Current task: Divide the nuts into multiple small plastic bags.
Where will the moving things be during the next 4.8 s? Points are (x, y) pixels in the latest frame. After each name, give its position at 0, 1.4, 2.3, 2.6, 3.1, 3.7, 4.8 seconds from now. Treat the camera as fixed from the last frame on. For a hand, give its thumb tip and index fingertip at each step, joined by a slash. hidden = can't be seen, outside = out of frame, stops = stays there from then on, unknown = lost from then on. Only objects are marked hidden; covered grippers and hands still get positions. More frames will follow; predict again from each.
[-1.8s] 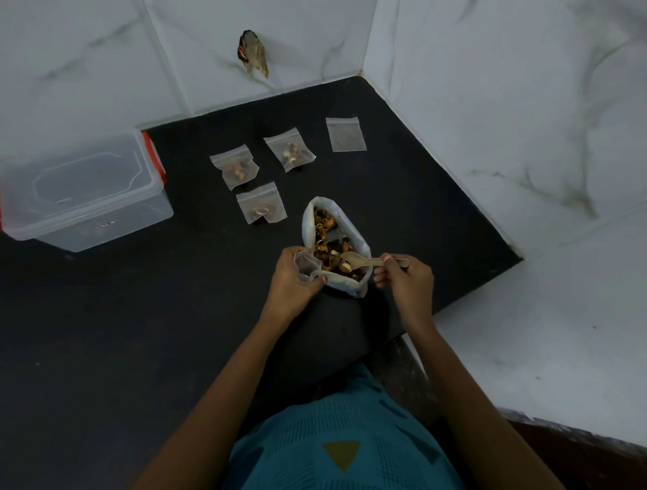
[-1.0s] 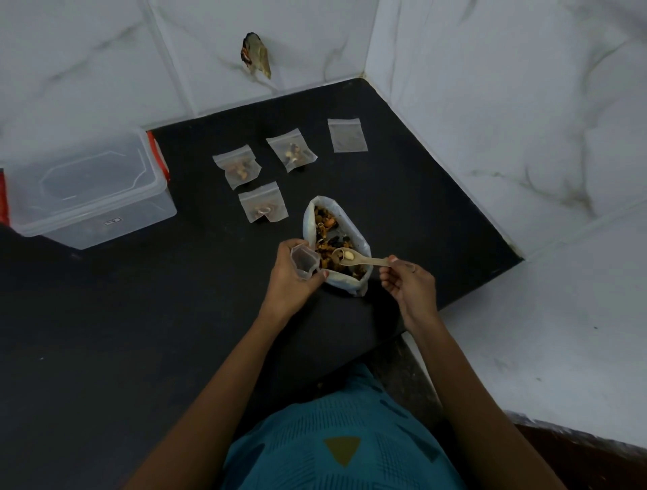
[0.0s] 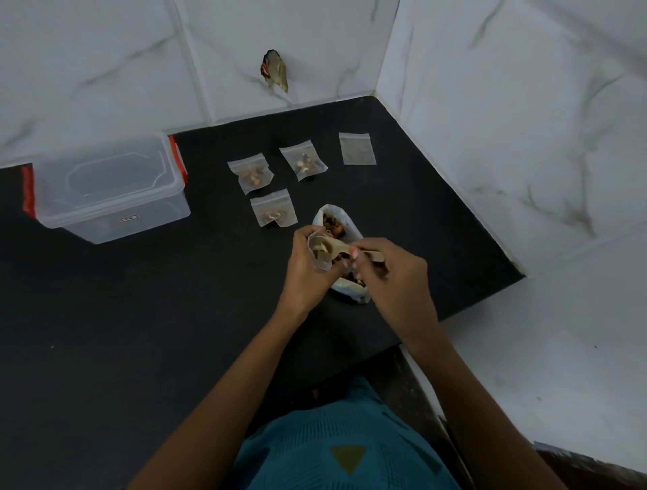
wooden spoon: (349, 250) (362, 270) stops
small clear zip bag: (320, 253) (317, 255) (327, 251) (324, 248) (320, 239) (327, 229) (329, 224)
left hand: (352, 261)/(325, 228) (341, 268)/(322, 233) (318, 245)/(318, 223) (309, 223)/(311, 219) (325, 217)/(324, 205) (317, 212)/(322, 201) (327, 207)/(328, 196)
right hand: (353, 248)/(349, 243) (370, 269)/(375, 272) (349, 244)/(342, 234) (345, 237)/(349, 228) (333, 219)/(360, 186) (345, 206)/(344, 201) (346, 206)/(341, 198)

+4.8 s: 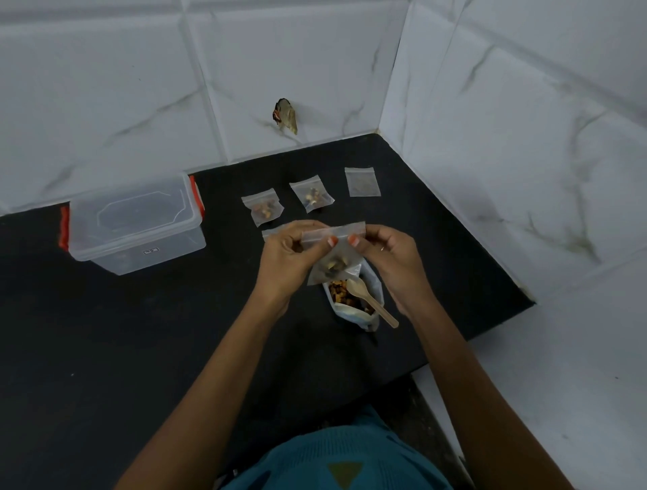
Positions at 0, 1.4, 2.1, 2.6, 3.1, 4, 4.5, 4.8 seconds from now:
small clear zip bag: (335, 254) (341, 202) (333, 218) (336, 223) stops
small clear zip bag: (362, 182) (362, 182) (362, 182) (362, 182) (361, 181) (351, 186) (333, 253) (323, 291)
left hand: (332, 238)/(333, 228) (338, 216)/(320, 184) (329, 224)/(323, 219) (337, 193)/(338, 190) (348, 178)/(342, 174) (339, 181)/(341, 179) (319, 246)/(321, 243) (310, 278)/(313, 273)
right hand: (350, 238)/(345, 230) (348, 204)/(349, 190) (338, 218)/(343, 203) (360, 194)/(360, 189) (371, 183)/(374, 181) (366, 191)/(369, 182) (350, 258)/(354, 251) (357, 271)/(361, 264)

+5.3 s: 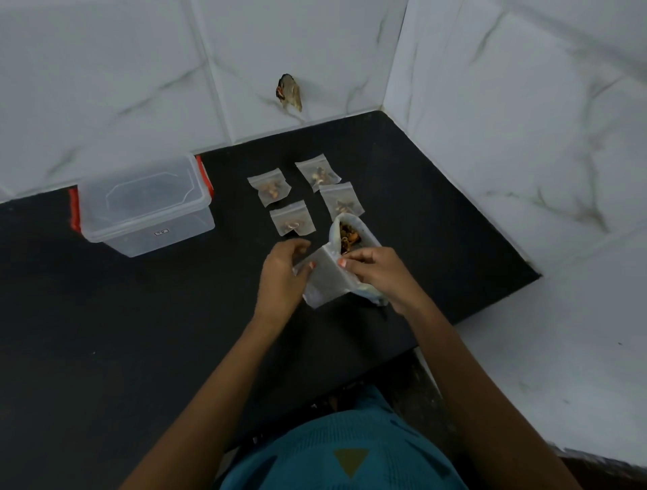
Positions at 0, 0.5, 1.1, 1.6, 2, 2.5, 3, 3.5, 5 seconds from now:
wooden spoon: hidden hidden hidden hidden hidden hidden hidden (382, 276) (376, 258)
small clear zip bag: (323, 277) (335, 276) (336, 272) (336, 269) (340, 266) (339, 267) (332, 270) (326, 275) (329, 276)
left hand: (310, 260)/(309, 240) (324, 264)/(331, 263) (321, 271)/(320, 263) (334, 251)/(331, 237) (368, 290)/(340, 228) (363, 274)/(344, 244) (352, 279)/(340, 248) (347, 284)/(335, 255) (350, 280)/(339, 259)
right hand: (338, 261)/(335, 259) (330, 271)/(330, 268) (346, 264)/(346, 260) (348, 256)/(341, 249) (346, 258)/(339, 251) (344, 266)/(345, 254) (363, 260)/(364, 256) (386, 288)/(392, 278) (389, 254)/(382, 254)

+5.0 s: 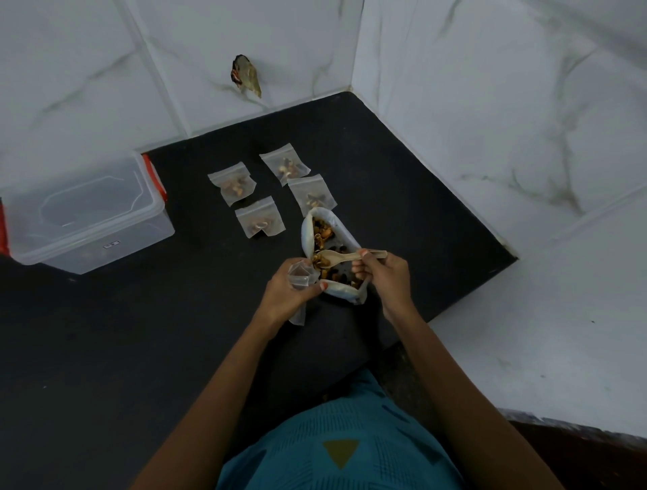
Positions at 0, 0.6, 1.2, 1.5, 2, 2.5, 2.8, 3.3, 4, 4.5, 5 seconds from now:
wooden spoon: (350, 257) (362, 254) (348, 255) (339, 268) (352, 257) (376, 255) (360, 267) (354, 267) (355, 267) (361, 269) (368, 266)
small clear zip bag: (301, 279) (298, 280) (312, 265) (311, 269) (310, 267) (297, 276) (305, 286) stops
left hand: (324, 282)/(311, 259) (323, 286)/(306, 257) (341, 276)/(314, 238) (339, 276)/(312, 241) (342, 275)/(313, 239) (317, 286)/(300, 251) (321, 296)/(308, 264) (327, 294)/(317, 265) stops
right hand: (364, 251)/(356, 252) (379, 251)/(370, 249) (357, 250)/(350, 247) (341, 272)/(333, 257) (366, 257)/(359, 246) (387, 250)/(382, 246) (370, 263)/(365, 260) (360, 264)/(354, 264) (365, 261)/(359, 263) (376, 263)/(368, 264) (385, 262)/(375, 261)

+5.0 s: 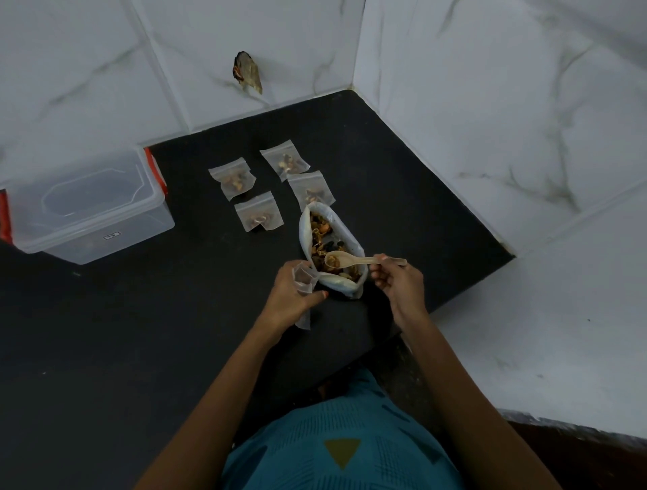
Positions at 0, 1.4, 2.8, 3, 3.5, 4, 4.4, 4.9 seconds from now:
wooden spoon: (364, 261) (344, 249) (348, 251) (348, 251) (350, 251) (362, 249) (358, 239) (334, 259)
small clear zip bag: (304, 281) (314, 259) (304, 273) (304, 272) (303, 271) (300, 271) (307, 257) (313, 261)
left hand: (326, 290)/(311, 259) (347, 264)/(320, 231) (322, 281)/(311, 253) (322, 281)/(312, 252) (321, 281)/(312, 252) (322, 281)/(301, 245) (332, 269)/(308, 231) (339, 268)/(318, 237)
right hand: (381, 257)/(371, 256) (356, 250)/(350, 236) (357, 247)/(352, 249) (360, 247)/(353, 248) (364, 247)/(356, 246) (378, 249)/(369, 247) (383, 234)/(370, 231) (339, 262)/(331, 248)

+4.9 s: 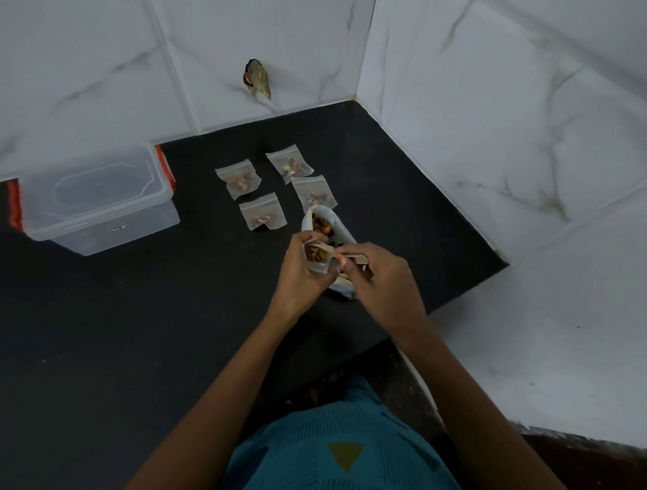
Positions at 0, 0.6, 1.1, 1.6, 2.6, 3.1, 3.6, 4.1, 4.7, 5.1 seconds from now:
wooden spoon: (339, 255) (347, 253) (353, 247) (342, 255) (367, 246) (345, 259) hidden hidden (341, 262) (341, 262)
small clear zip bag: (316, 259) (320, 257) (314, 257) (313, 250) (299, 252) (293, 256) (300, 254) (299, 246) (289, 247) (291, 243)
left hand: (341, 266)/(323, 235) (347, 270)/(323, 232) (340, 266)/(317, 229) (341, 260)/(317, 224) (317, 265)/(298, 227) (313, 268)/(293, 231) (325, 267)/(299, 228) (291, 237)/(290, 214) (285, 214)/(279, 210) (286, 206)/(281, 202)
right hand: (344, 257)/(335, 245) (357, 255)/(347, 241) (364, 253)/(361, 235) (353, 266)/(344, 249) (375, 253)/(374, 249) (350, 263)/(352, 265) (315, 248)/(317, 242) (317, 236)/(313, 231) (303, 224)/(305, 216) (302, 213)/(306, 191)

